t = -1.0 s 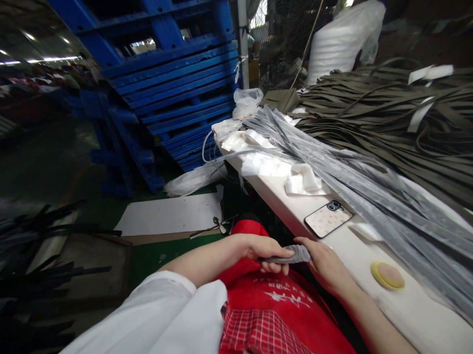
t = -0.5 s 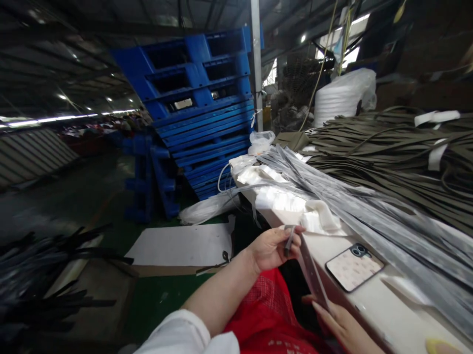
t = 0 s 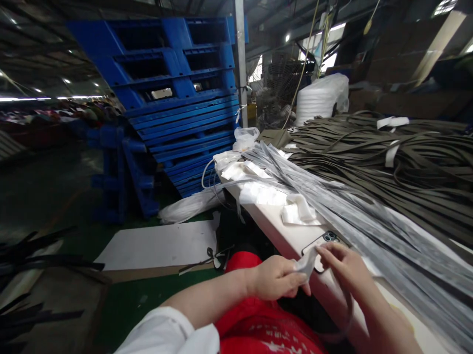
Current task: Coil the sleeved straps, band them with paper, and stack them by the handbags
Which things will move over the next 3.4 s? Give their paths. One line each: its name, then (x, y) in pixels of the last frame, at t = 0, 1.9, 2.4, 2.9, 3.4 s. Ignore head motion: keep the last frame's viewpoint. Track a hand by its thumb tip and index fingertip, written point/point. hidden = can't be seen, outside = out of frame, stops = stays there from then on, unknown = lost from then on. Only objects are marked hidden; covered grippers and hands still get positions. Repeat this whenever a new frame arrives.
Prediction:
strap in clear plastic sleeve: (307, 264) (284, 210) (289, 239) (287, 248) (267, 210)
left hand: (304, 272)/(308, 293) (298, 228)/(286, 226) (285, 214)/(301, 243) (293, 237)/(282, 261) (266, 188)/(277, 212)
right hand: (320, 252)/(319, 256) (325, 261)/(308, 271) (282, 266)/(274, 259) (307, 257)/(300, 249) (310, 247)/(300, 256)

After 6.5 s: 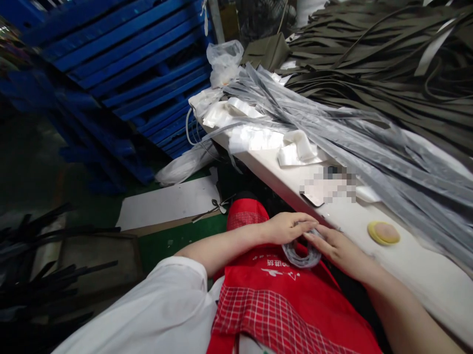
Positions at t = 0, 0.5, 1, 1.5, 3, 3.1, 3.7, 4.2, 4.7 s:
strap in clear plastic sleeve: (302, 252) (308, 237) (313, 258) (320, 260) (314, 260) (315, 261) (319, 266) (318, 262) (321, 265)
white and brown paper band: hidden hidden hidden outside (358, 298) (350, 291) (336, 255) (328, 250) (330, 253)
left hand: (313, 223)/(321, 227) (307, 211)/(314, 215) (327, 241)/(322, 248) (336, 246)/(329, 251) (329, 240)/(331, 250) (329, 241)/(332, 250) (335, 262)/(327, 260) (325, 253)/(320, 253) (333, 257)/(320, 245)
right hand: (303, 234)/(298, 236) (309, 237)/(305, 235) (319, 257)/(313, 252) outside (359, 309)/(394, 341) (345, 293)/(371, 319) (336, 237)/(331, 258) (332, 248)/(320, 251) (327, 252)/(328, 258)

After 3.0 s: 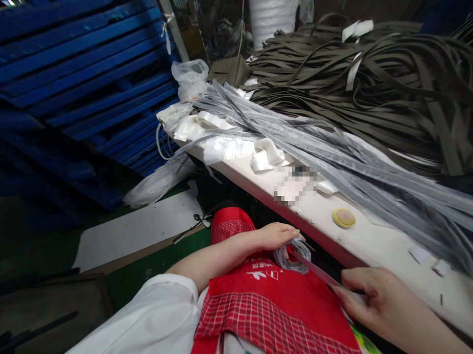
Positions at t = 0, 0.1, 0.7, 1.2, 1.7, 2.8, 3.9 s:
strap in clear plastic sleeve: (293, 255) (294, 255) (296, 259) (295, 255) (298, 257) (316, 240) (308, 224)
white and brown paper band: (329, 279) (323, 275) (309, 246) (302, 242) (303, 245) (322, 238) (316, 226)
left hand: (302, 233)/(306, 242) (302, 234)/(307, 242) (308, 252)/(302, 252) (300, 245)/(296, 247) (306, 247)/(295, 239) (329, 236)/(320, 229) (317, 226)/(315, 217)
right hand: (331, 289)/(359, 308) (319, 278)/(341, 295) (306, 229)/(306, 249) (304, 240)/(296, 245) (300, 244)/(303, 249) unknown

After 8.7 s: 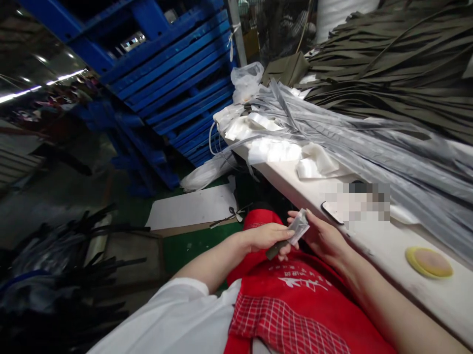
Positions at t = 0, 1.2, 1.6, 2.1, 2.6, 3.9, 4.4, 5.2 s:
strap in clear plastic sleeve: (294, 232) (306, 255) (304, 264) (299, 263) (293, 260) (297, 219) (309, 220) (287, 192)
left hand: (298, 233)/(298, 248) (303, 255)/(297, 267) (302, 258)/(288, 267) (301, 274)/(297, 266) (306, 282)/(294, 262) (291, 192)/(299, 186) (303, 200)/(322, 233) (307, 218)/(309, 188)
right hand: (305, 210)/(290, 214) (314, 254)/(304, 241) (307, 254)/(309, 267) (301, 254)/(302, 266) (293, 254)/(293, 262) (306, 251)/(309, 259) (295, 244)/(288, 242) (314, 285)/(300, 289)

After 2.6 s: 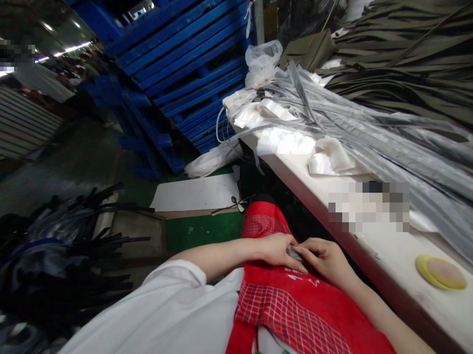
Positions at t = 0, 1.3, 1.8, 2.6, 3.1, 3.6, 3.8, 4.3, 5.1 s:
strap in clear plastic sleeve: (296, 255) (305, 215) (320, 218) (301, 186) (333, 226) (324, 217) (315, 216) (296, 162) (321, 232)
left hand: (307, 278)/(296, 257) (303, 187)/(311, 181) (319, 196)/(335, 233) (325, 216)/(326, 183) (344, 197)/(343, 250) (343, 234)/(313, 234) (319, 196)/(310, 236) (276, 138)/(316, 155) (319, 199)/(325, 238)
right hand: (296, 249)/(295, 256) (311, 248)/(313, 255) (301, 240)/(293, 237) (321, 284)/(304, 285) (329, 237)/(317, 229) (356, 236)/(342, 236) (343, 231)/(334, 216) (321, 231)/(309, 231) (339, 241)/(320, 233)

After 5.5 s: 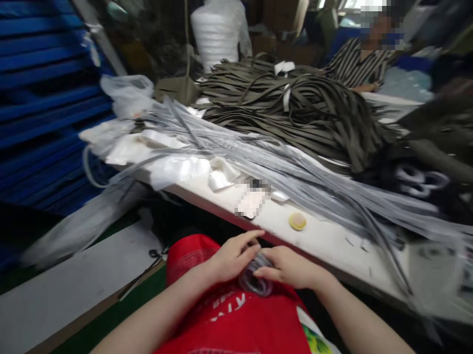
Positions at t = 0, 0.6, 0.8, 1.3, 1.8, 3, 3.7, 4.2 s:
white paper strip: hidden (363, 245) (352, 238) (358, 240) (332, 237) stops
brown-backed paper strip: hidden hidden hidden hidden hidden (354, 231) (282, 259) (276, 291)
left hand: (260, 247)/(265, 236) (265, 251)/(269, 257) (264, 250)/(269, 256) (264, 251)/(268, 257) (264, 252)/(268, 258) (263, 251)/(267, 257) (257, 246)/(263, 254) (256, 245)/(263, 253)
right hand: (258, 275)/(256, 271) (358, 238)/(358, 238) (350, 241)/(354, 237) (366, 258)/(360, 249) (367, 262)/(349, 250) (359, 235)/(355, 232) (297, 270)/(292, 264) (276, 287)/(262, 278)

